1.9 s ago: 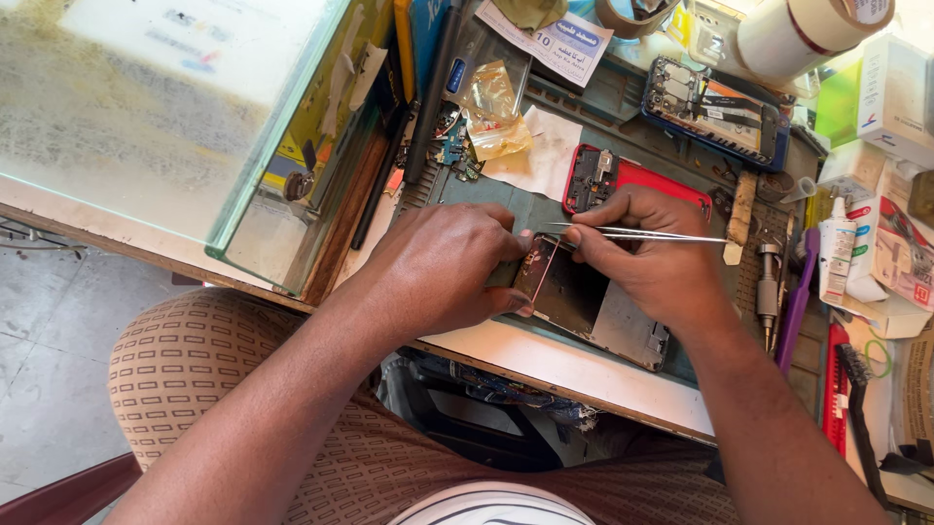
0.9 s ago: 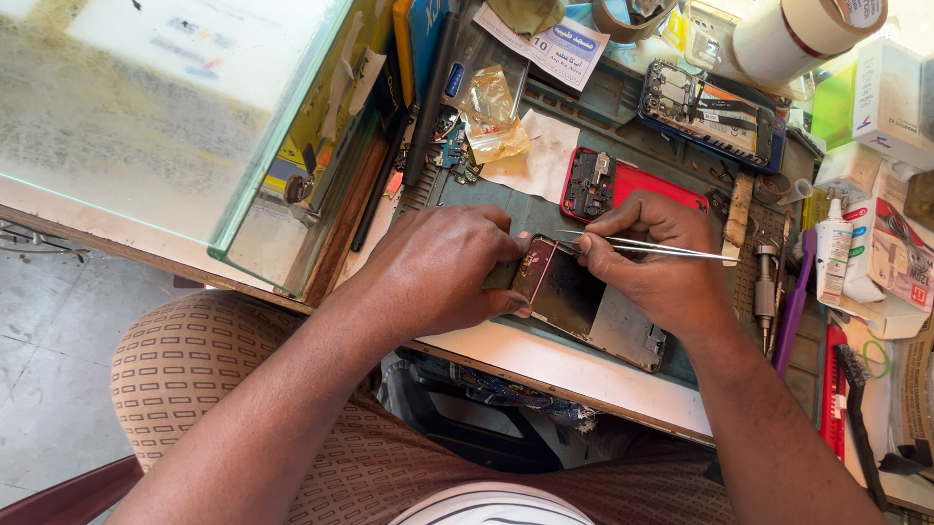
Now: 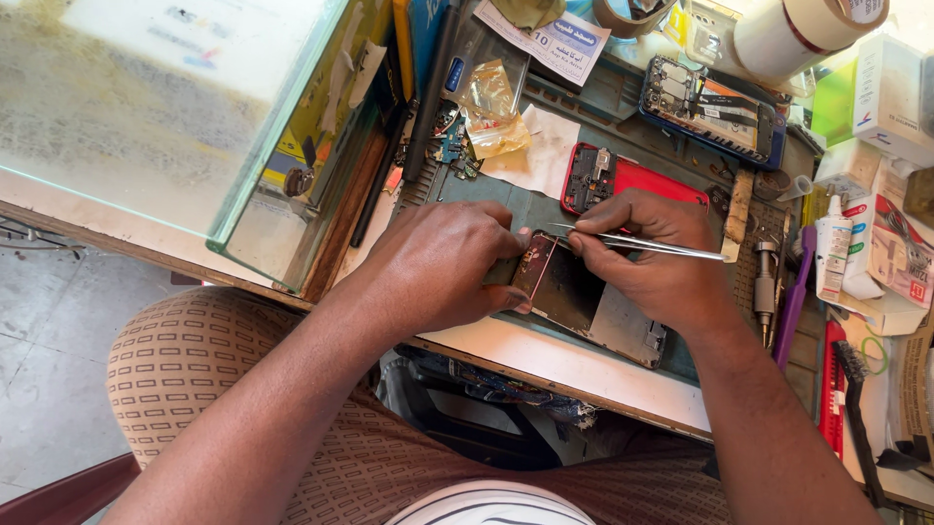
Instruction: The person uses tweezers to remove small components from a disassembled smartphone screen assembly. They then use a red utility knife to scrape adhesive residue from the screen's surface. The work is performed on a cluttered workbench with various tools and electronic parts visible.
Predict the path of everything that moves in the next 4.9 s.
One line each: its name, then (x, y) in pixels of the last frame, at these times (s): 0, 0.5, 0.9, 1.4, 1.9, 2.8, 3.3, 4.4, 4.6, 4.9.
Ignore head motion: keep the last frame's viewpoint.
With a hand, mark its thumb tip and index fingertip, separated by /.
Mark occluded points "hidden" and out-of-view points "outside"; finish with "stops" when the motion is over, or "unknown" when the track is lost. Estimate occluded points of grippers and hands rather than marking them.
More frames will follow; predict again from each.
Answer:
metal tweezers: (639, 244) (656, 238) (652, 247) (655, 250) (658, 251) (652, 247) (620, 259) (615, 262) (615, 262) (613, 253)
left hand: (520, 308)/(513, 264) (518, 307)/(519, 250) (540, 239)/(536, 226) (551, 225)/(541, 225) (549, 234)/(546, 213) (527, 387)/(490, 354) (510, 292)/(471, 280) stops
right hand: (575, 242)/(586, 234) (596, 230)/(607, 213) (597, 228)/(603, 215) (602, 229)/(608, 217) (604, 230)/(611, 219) (597, 238)/(596, 220) (562, 257)/(564, 242) stops

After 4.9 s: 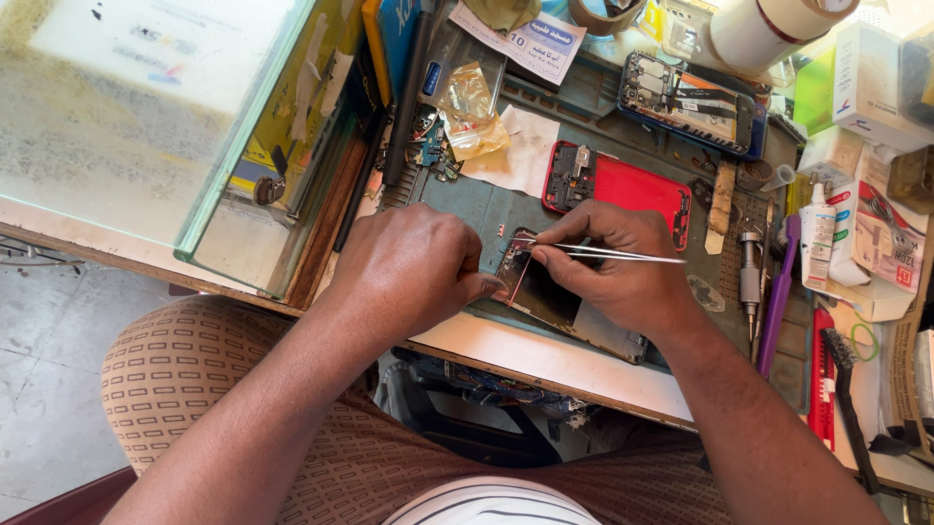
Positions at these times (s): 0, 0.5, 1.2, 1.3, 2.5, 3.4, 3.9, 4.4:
metal tweezers: (600, 251) (597, 278) (582, 294) (584, 291) (580, 294) (586, 290) (609, 286) (627, 290)
left hand: (496, 294)/(461, 280) (471, 290)/(466, 269) (452, 254)/(494, 241) (457, 252)/(498, 240) (458, 256)/(494, 244) (451, 256)/(487, 248) (495, 279)/(516, 234) (516, 309)/(480, 295)
right hand: (543, 257)/(546, 244) (543, 284)/(543, 267) (529, 305)/(537, 290) (531, 305)/(537, 289) (524, 307)/(534, 291) (533, 305)/(538, 289) (550, 290)/(555, 272) (577, 306)/(582, 286)

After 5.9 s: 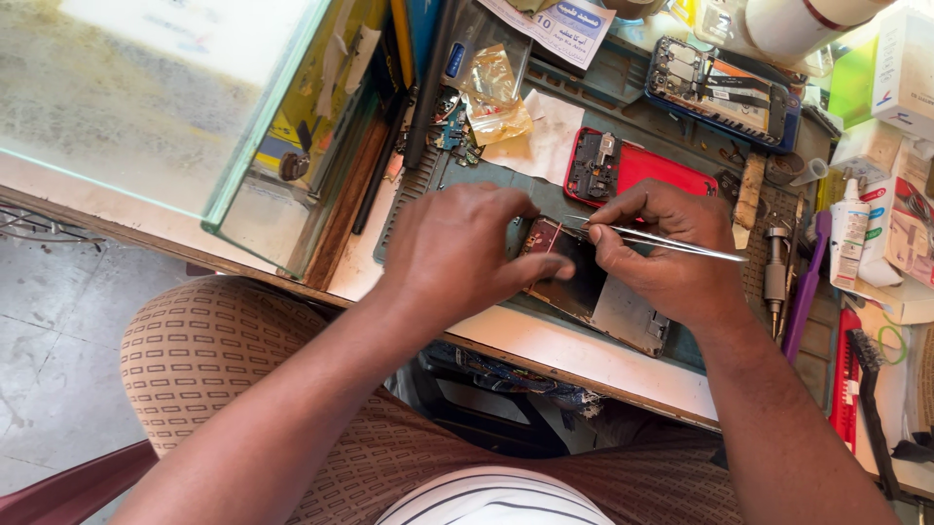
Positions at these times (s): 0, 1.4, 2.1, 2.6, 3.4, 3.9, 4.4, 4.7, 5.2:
metal tweezers: (655, 239) (653, 244) (658, 244) (692, 240) (713, 229) (731, 225) (738, 225) (738, 227) (778, 220)
smartphone screen assembly: (595, 287) (595, 288) (595, 291) (595, 289) (615, 292) stops
left hand: (566, 279)/(520, 231) (545, 226)/(524, 226) (544, 222)/(525, 222) (559, 229)/(528, 222) (589, 226)/(585, 224) (585, 222)/(586, 212) (614, 270)/(608, 272) (608, 486)/(596, 447) (617, 358)/(596, 298)
right hand: (597, 235)/(603, 223) (593, 234)/(601, 225) (594, 234)/(604, 225) (619, 229)/(626, 225) (651, 204)/(662, 200) (667, 198)/(680, 196) (672, 196)/(685, 191) (675, 198)/(686, 192) (718, 194)/(728, 181)

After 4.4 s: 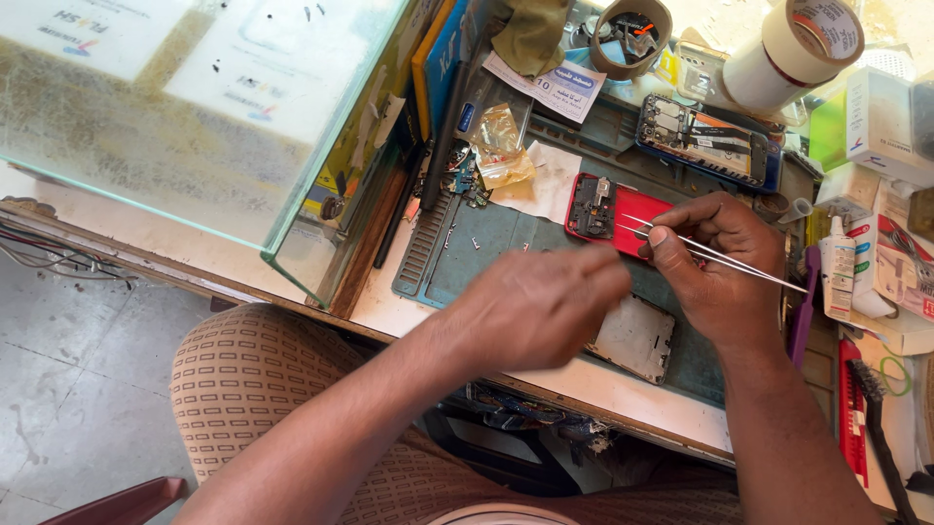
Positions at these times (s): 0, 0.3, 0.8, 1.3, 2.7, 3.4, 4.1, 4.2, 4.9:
metal tweezers: (715, 255) (716, 256) (751, 249) (787, 385) (740, 391) (726, 364) (749, 376) (750, 380) (736, 364)
left hand: (603, 298)/(599, 299) (607, 504)/(595, 466) (610, 379)/(589, 324) (598, 357)/(603, 262) (593, 369)/(602, 270) stops
right hand: (654, 231)/(665, 226) (656, 232)/(667, 226) (694, 228)/(703, 216) (734, 354)/(742, 335) (696, 353)/(706, 341) (690, 326)/(699, 323) (697, 337)/(703, 331) (698, 341)/(703, 334) (692, 325)/(699, 323)

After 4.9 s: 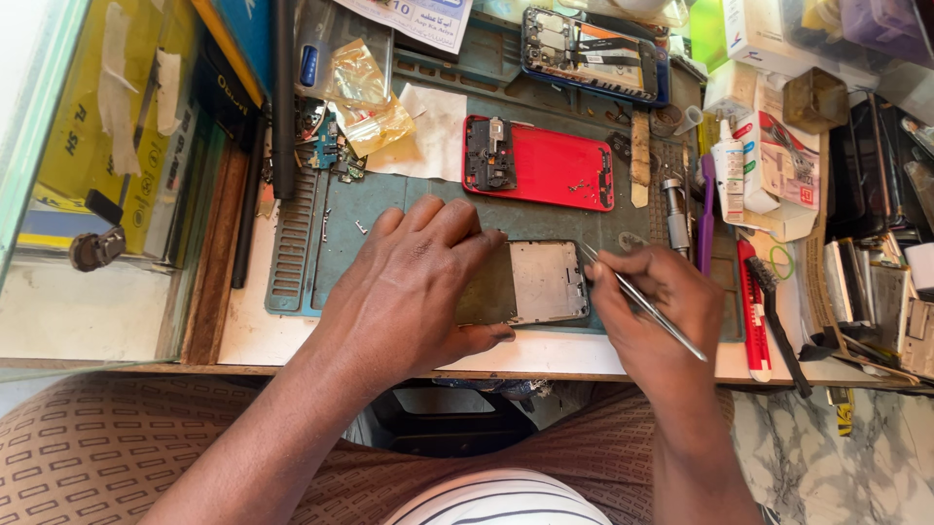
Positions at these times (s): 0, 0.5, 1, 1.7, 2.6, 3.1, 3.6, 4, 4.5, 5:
metal tweezers: (645, 303) (722, 327) (729, 303) stops
smartphone screen assembly: (505, 284) (515, 283) (517, 285) (510, 290) (529, 307) (533, 312) (530, 315) (529, 314) (530, 306) (525, 312)
red utility knife: (754, 308) (758, 308) (762, 308) (770, 303) (578, 316) (533, 330) (519, 330) (515, 329) (467, 334) (512, 326)
left hand: (502, 341)/(498, 235) (511, 334)/(507, 235) (514, 347)/(509, 228) (495, 362)/(495, 215) (492, 384)/(452, 277) (512, 411)/(453, 308) (505, 409)/(455, 320) (505, 407)/(453, 315) (489, 401)/(454, 308) (504, 406)/(452, 313)
right hand: (598, 269)/(605, 266) (662, 290)/(663, 294) (755, 272)/(773, 282) (767, 281)/(781, 241) (556, 307)/(561, 278) (515, 325)/(526, 300) (501, 320)/(516, 302) (501, 321)/(516, 301) (482, 344)/(492, 314) (504, 318)/(520, 301)

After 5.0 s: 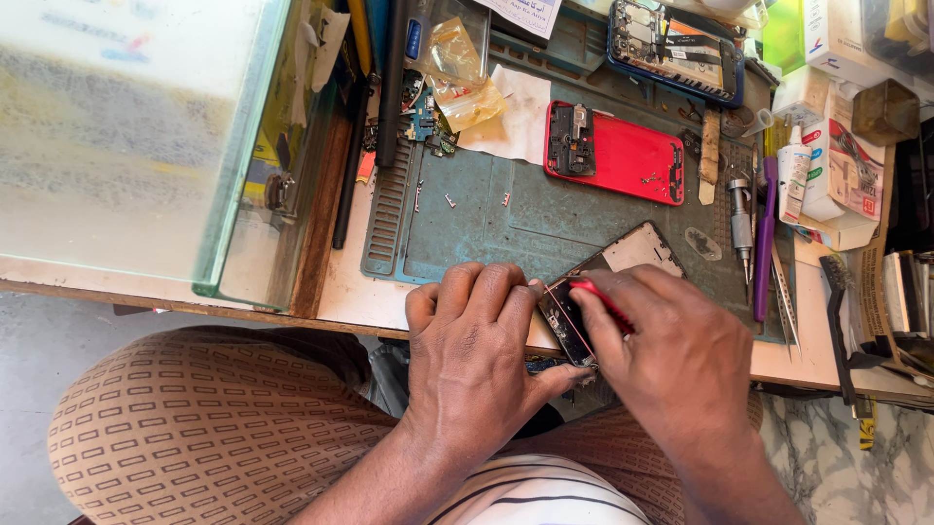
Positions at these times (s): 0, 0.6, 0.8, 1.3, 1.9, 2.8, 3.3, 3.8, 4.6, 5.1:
red utility knife: (603, 302) (654, 271) (663, 264) (694, 246) (728, 253) (681, 253) (670, 258) (626, 272) (609, 302) (664, 340)
right hand: (581, 297)/(596, 283) (621, 267)/(635, 255) (631, 262)/(647, 251) (662, 237)/(676, 230) (699, 239)/(715, 235) (655, 246)/(660, 230) (643, 251)/(649, 235) (613, 274)/(626, 257) (581, 295)/(588, 279) (646, 287)/(650, 267)

